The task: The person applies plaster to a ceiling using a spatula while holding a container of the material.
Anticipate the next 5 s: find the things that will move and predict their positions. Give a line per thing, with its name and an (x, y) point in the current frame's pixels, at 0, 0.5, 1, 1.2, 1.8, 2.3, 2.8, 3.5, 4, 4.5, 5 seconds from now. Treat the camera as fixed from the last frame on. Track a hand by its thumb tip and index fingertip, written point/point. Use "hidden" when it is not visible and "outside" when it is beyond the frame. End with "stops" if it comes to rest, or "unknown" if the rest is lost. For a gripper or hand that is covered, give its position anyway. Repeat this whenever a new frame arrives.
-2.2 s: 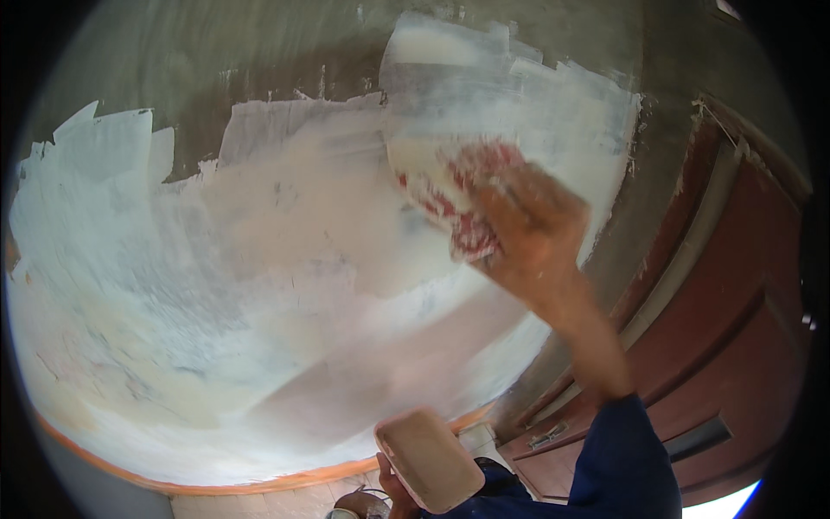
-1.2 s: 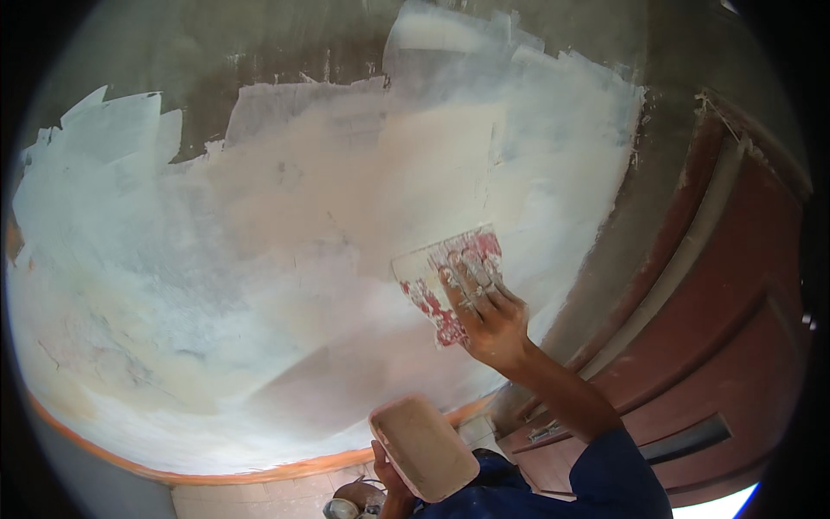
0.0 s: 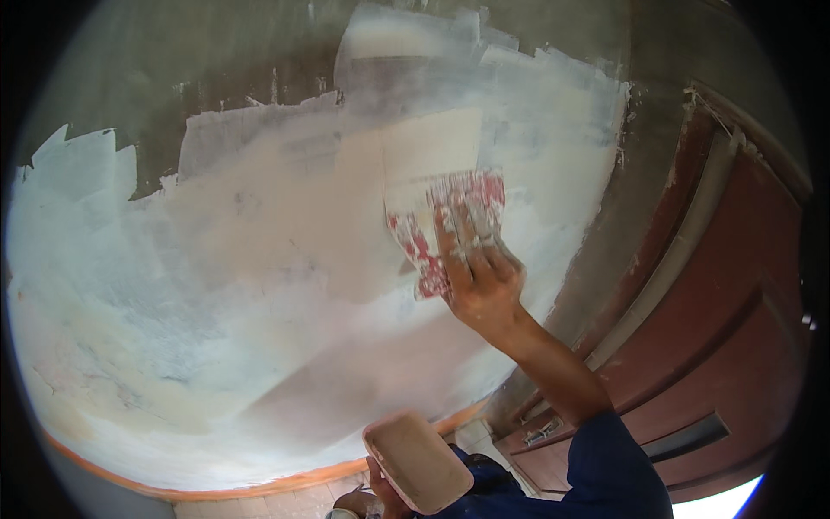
wide red plaster-covered spatula: (444, 223) (478, 266) (419, 297) (450, 304) (431, 304) (418, 247) (502, 219) (523, 209) (468, 268) (475, 123) (509, 213)
pink rectangular plaster tray: (418, 462) (416, 466) (415, 470) (413, 471) (408, 466) (411, 467) (404, 473) (403, 471) (407, 460) (412, 466) (402, 470)
right hand: (458, 259)/(442, 215) (482, 293)/(489, 254) (429, 331)/(418, 305) (461, 333)/(454, 309) (452, 337)/(432, 313) (430, 291)/(409, 259) (487, 255)/(495, 230) (542, 256)/(540, 200) (482, 309)/(463, 272) (500, 148)/(495, 127) (522, 247)/(514, 203)

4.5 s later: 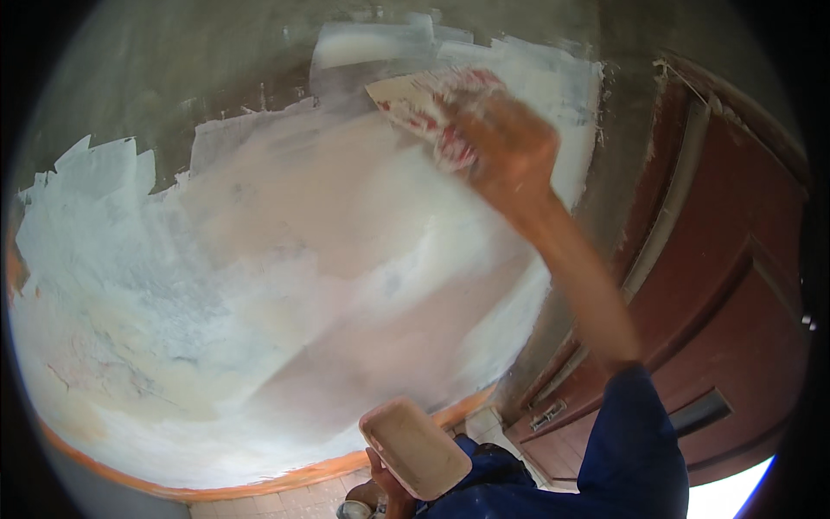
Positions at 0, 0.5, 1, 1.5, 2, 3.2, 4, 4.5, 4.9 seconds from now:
wide red plaster-covered spatula: (438, 112) (479, 190) (444, 240) (448, 102) (472, 197) (389, 185) (417, 243) (458, 136) (479, 266)
pink rectangular plaster tray: (415, 448) (405, 453) (405, 449) (413, 449) (404, 450) (405, 453) (395, 451) (400, 451) (403, 454)
left hand: (367, 449)/(393, 429) (358, 454)/(382, 433) (356, 451)/(383, 430) (365, 450)/(391, 430) (356, 451)/(382, 429) (358, 453)/(382, 433) (347, 451)/(372, 430) (352, 452)/(380, 433) unknown
right hand: (465, 132)/(456, 113) (497, 222)/(482, 180) (461, 282)/(438, 243) (459, 137)/(459, 98) (492, 220)/(475, 175) (406, 212)/(396, 185) (435, 288)/(410, 253) (474, 188)/(463, 144) (497, 280)/(481, 256)

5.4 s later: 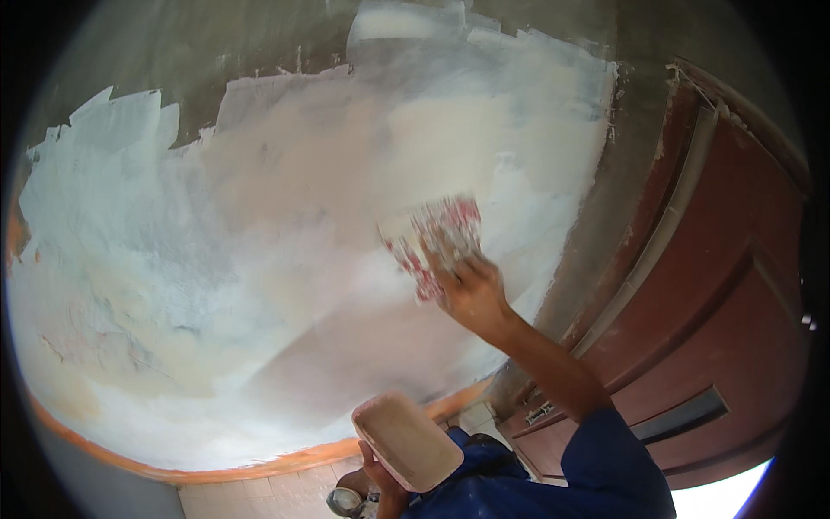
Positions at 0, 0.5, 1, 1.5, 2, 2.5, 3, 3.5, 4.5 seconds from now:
wide red plaster-covered spatula: (431, 241) (399, 146) (433, 292) (446, 247) (442, 150) (479, 250) (429, 316) (480, 201) (496, 282)
pink rectangular plaster tray: (407, 442) (406, 441) (404, 442) (402, 442) (404, 442) (401, 442) (404, 443) (413, 434) (421, 419)
right hand: (446, 272)/(425, 237) (419, 209)/(396, 162) (453, 321)/(440, 289) (451, 281)/(439, 254) (456, 204)/(450, 163) (483, 273)/(482, 246) (439, 334)/(429, 320) (485, 246)/(476, 217) (494, 301)/(492, 282)

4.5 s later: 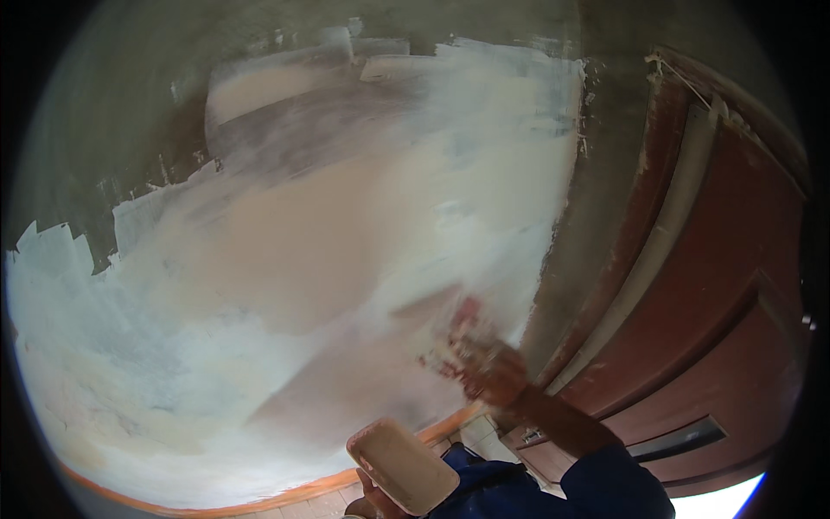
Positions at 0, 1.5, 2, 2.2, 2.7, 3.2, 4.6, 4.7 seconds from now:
wide red plaster-covered spatula: (456, 340) (419, 287) (491, 181) (446, 199) (503, 382) (487, 424) (436, 459) (433, 458)
pink rectangular plaster tray: (402, 466) (419, 464) (422, 463) (423, 463) (426, 462) (432, 461) (443, 475) (442, 474)
right hand: (457, 359)/(451, 342) (435, 335)/(416, 320) (504, 231)/(499, 193) (450, 257)/(438, 220) (505, 405)/(500, 383) (506, 421)/(499, 409) (449, 469)/(448, 453) (446, 467)/(443, 450)

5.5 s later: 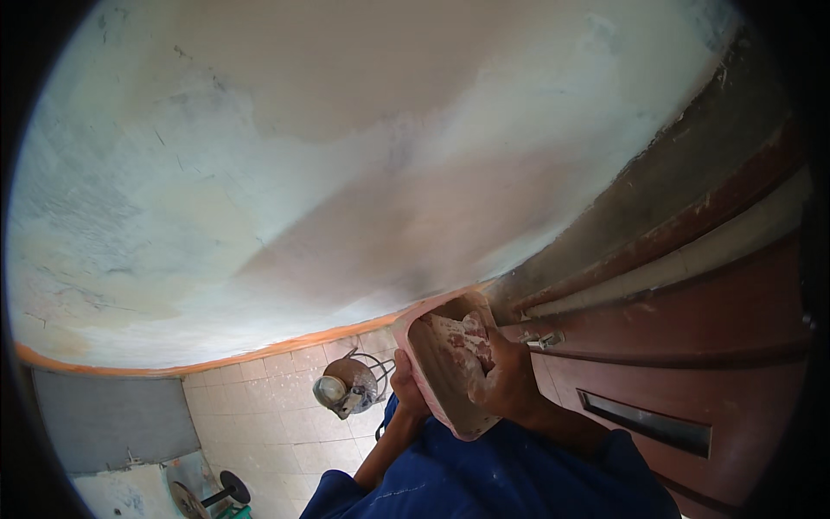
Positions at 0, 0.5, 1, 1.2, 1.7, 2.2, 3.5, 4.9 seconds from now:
wide red plaster-covered spatula: (464, 345) (458, 346) (468, 340) (459, 339) (454, 343) (448, 352) (513, 337) hidden
pink rectangular plaster tray: (451, 363) (446, 364) (453, 364) (448, 361) (439, 364) (433, 368) (424, 356) (460, 329)
left hand: (393, 348)/(433, 325) (397, 347)/(426, 328) (395, 347)/(434, 325) (395, 346)/(434, 325) (386, 349)/(418, 329) (385, 354)/(413, 330) (378, 342)/(408, 316) (412, 310)/(452, 293)
right hand: (465, 355)/(469, 328) (459, 362)/(465, 329) (471, 356)/(479, 308) (463, 355)/(469, 320) (455, 353)/(462, 312) (449, 363)/(451, 340) (540, 348)/(536, 315) unknown

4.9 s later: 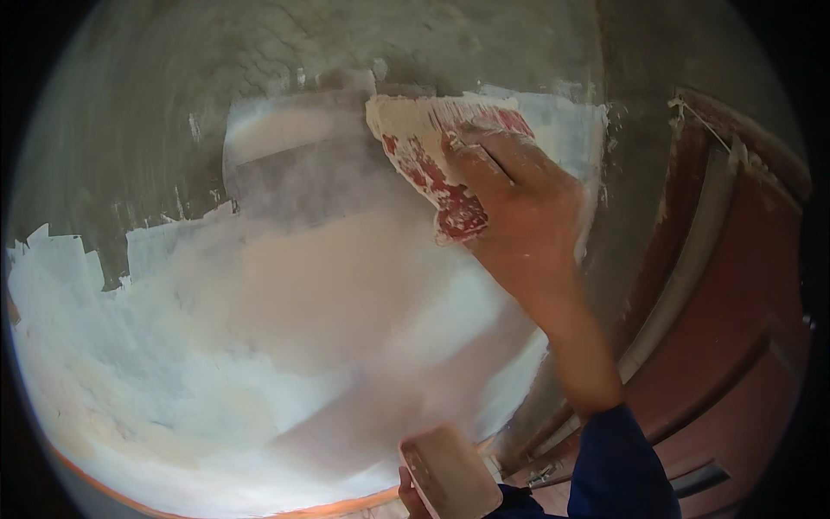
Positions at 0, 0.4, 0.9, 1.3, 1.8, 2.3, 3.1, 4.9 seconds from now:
wide red plaster-covered spatula: (444, 149) (455, 212) (440, 132) (499, 225) (470, 197) (520, 216) (498, 237) (468, 278)
pink rectangular plaster tray: (449, 475) (450, 473) (441, 482) (447, 482) (438, 477) (447, 484) (444, 486) (424, 488)
left hand: (403, 465)/(437, 448) (402, 466)/(436, 449) (395, 474)/(428, 458) (396, 472)/(429, 456) (390, 469)/(422, 454) (393, 478)/(423, 462) (390, 481)/(417, 466) (376, 479)/(407, 463)
right hand: (462, 185)/(455, 158) (479, 238)/(470, 210) (462, 163)/(465, 123) (526, 238)/(513, 209) (485, 220)/(479, 206) (516, 236)/(534, 191) (514, 260)/(515, 224) (477, 304)/(462, 283)

